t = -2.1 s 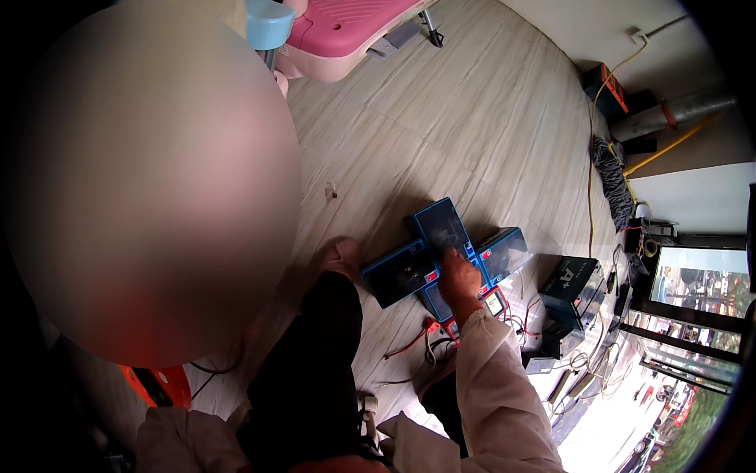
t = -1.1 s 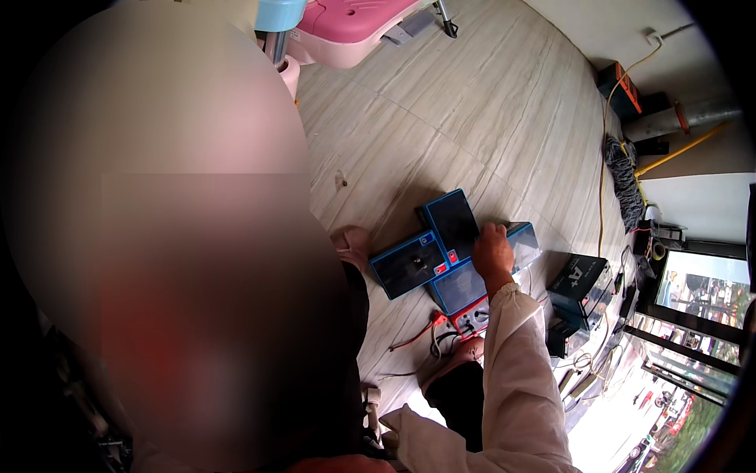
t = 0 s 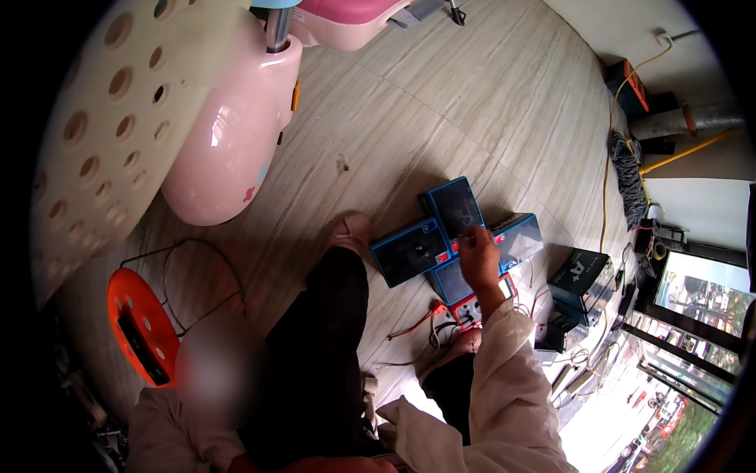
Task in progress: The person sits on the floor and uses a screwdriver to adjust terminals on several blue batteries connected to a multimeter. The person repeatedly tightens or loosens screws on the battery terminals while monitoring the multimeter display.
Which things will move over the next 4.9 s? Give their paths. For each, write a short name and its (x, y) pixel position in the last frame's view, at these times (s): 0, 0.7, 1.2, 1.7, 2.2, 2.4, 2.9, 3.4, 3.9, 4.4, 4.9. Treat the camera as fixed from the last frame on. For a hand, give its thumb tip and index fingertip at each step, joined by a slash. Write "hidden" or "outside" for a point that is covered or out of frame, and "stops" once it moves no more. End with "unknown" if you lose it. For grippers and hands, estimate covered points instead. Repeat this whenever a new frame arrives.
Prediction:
black and orange screwdriver: hidden hidden hidden hidden (472, 318) (535, 466) outside outside outside outside outside
handful of small metal screws: hidden hidden hidden hidden outside (423, 452) (434, 458) (441, 472) outside (425, 454) (420, 472)
small metal terminal screw: hidden hidden hidden hidden hidden hidden hidden hidden outside (588, 459) (586, 457)
left hand: outside outside outside outside outside/(419, 460) (386, 423)/(468, 420) (442, 453)/(480, 441) outside/(468, 455) outside/(440, 470) (420, 459)/(453, 443) (425, 471)/(449, 460)
right hand: (463, 241)/(468, 234) (416, 249)/(426, 237) (413, 250)/(418, 241) (420, 251)/(424, 245) (473, 286)/(479, 280) (494, 464)/(522, 462) (562, 458)/(554, 447) outside outside (590, 466)/(597, 452) (588, 464)/(595, 450)

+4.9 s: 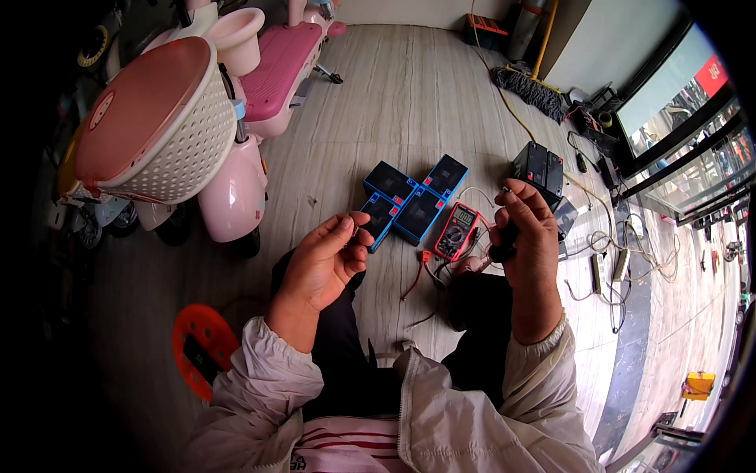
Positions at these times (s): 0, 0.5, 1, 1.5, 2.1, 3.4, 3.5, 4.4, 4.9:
handful of small metal screws: (353, 240) (348, 230) (346, 225) (339, 236) (322, 237) hidden hidden hidden hidden
left hand: (346, 225)/(362, 219) (339, 230)/(363, 205) (345, 236)/(361, 206) (328, 215)/(346, 215) (318, 210)/(324, 229) (357, 212)/(348, 239) (357, 212)/(348, 239) (359, 218)/(352, 239) unknown
right hand: (513, 192)/(510, 183) (510, 194)/(505, 186) (507, 197)/(504, 187) (510, 194)/(504, 186) (506, 190)/(503, 186) (453, 195)/(455, 195) stops

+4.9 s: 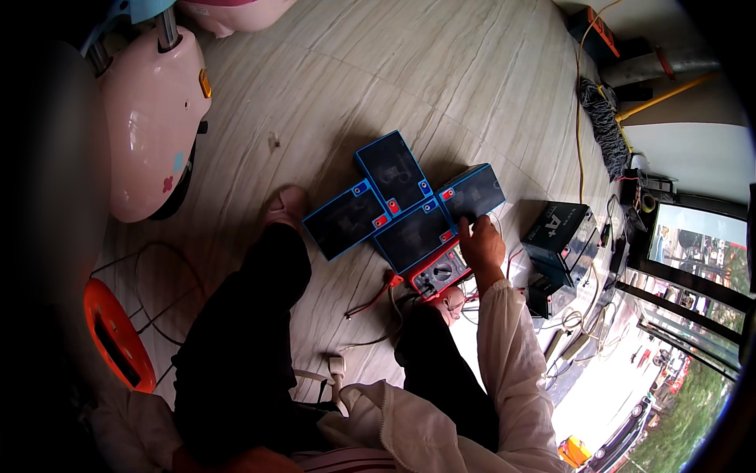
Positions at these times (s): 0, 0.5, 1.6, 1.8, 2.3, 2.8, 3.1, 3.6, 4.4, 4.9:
right hand: (470, 220)/(479, 225) (468, 218)/(476, 224) (503, 225)/(507, 219) (495, 231)/(504, 227) (489, 231)/(499, 223) (484, 233)/(492, 223) (484, 220)/(496, 216) (486, 221)/(495, 223) (485, 226)/(497, 218) (479, 223)/(496, 225)

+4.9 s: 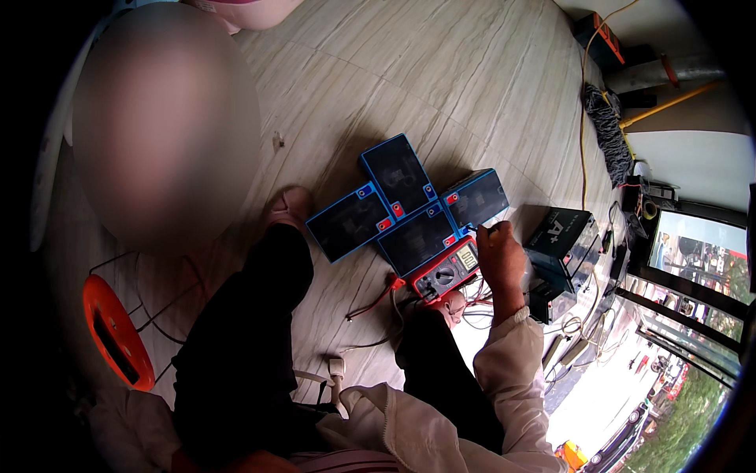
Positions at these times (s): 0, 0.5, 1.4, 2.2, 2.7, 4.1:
black and orange screwdriver: (486, 233) (485, 233) (485, 231) (486, 230) (487, 230) (475, 441)
left hand: outside outside outside outside outside (346, 459)/(368, 436)
right hand: (482, 227)/(498, 230) (487, 231)/(501, 230) (487, 234)/(498, 222) (487, 233)/(496, 219) (482, 229)/(500, 228) outside/(513, 419)

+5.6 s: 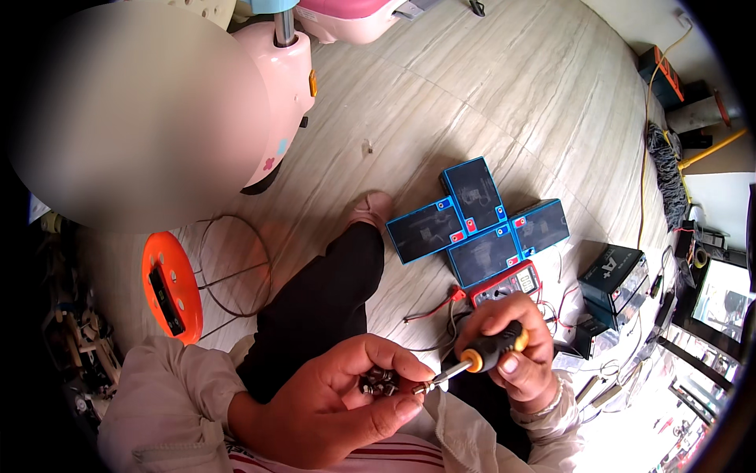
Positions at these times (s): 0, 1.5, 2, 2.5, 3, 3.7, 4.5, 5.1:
black and orange screwdriver: (480, 356) (541, 229) (538, 219) (540, 222) stops
handful of small metal screws: (378, 382) (343, 389) stops
small metal terminal screw: (421, 389) (522, 222) stops
left hand: (404, 412)/(421, 375) (360, 422)/(373, 389) (360, 422)/(375, 393) (354, 424)/(371, 397) stops
right hand: (503, 367)/(489, 328) (542, 235)/(550, 226) (539, 224)/(547, 216) (541, 209)/(551, 210) (538, 218)/(548, 214) stops

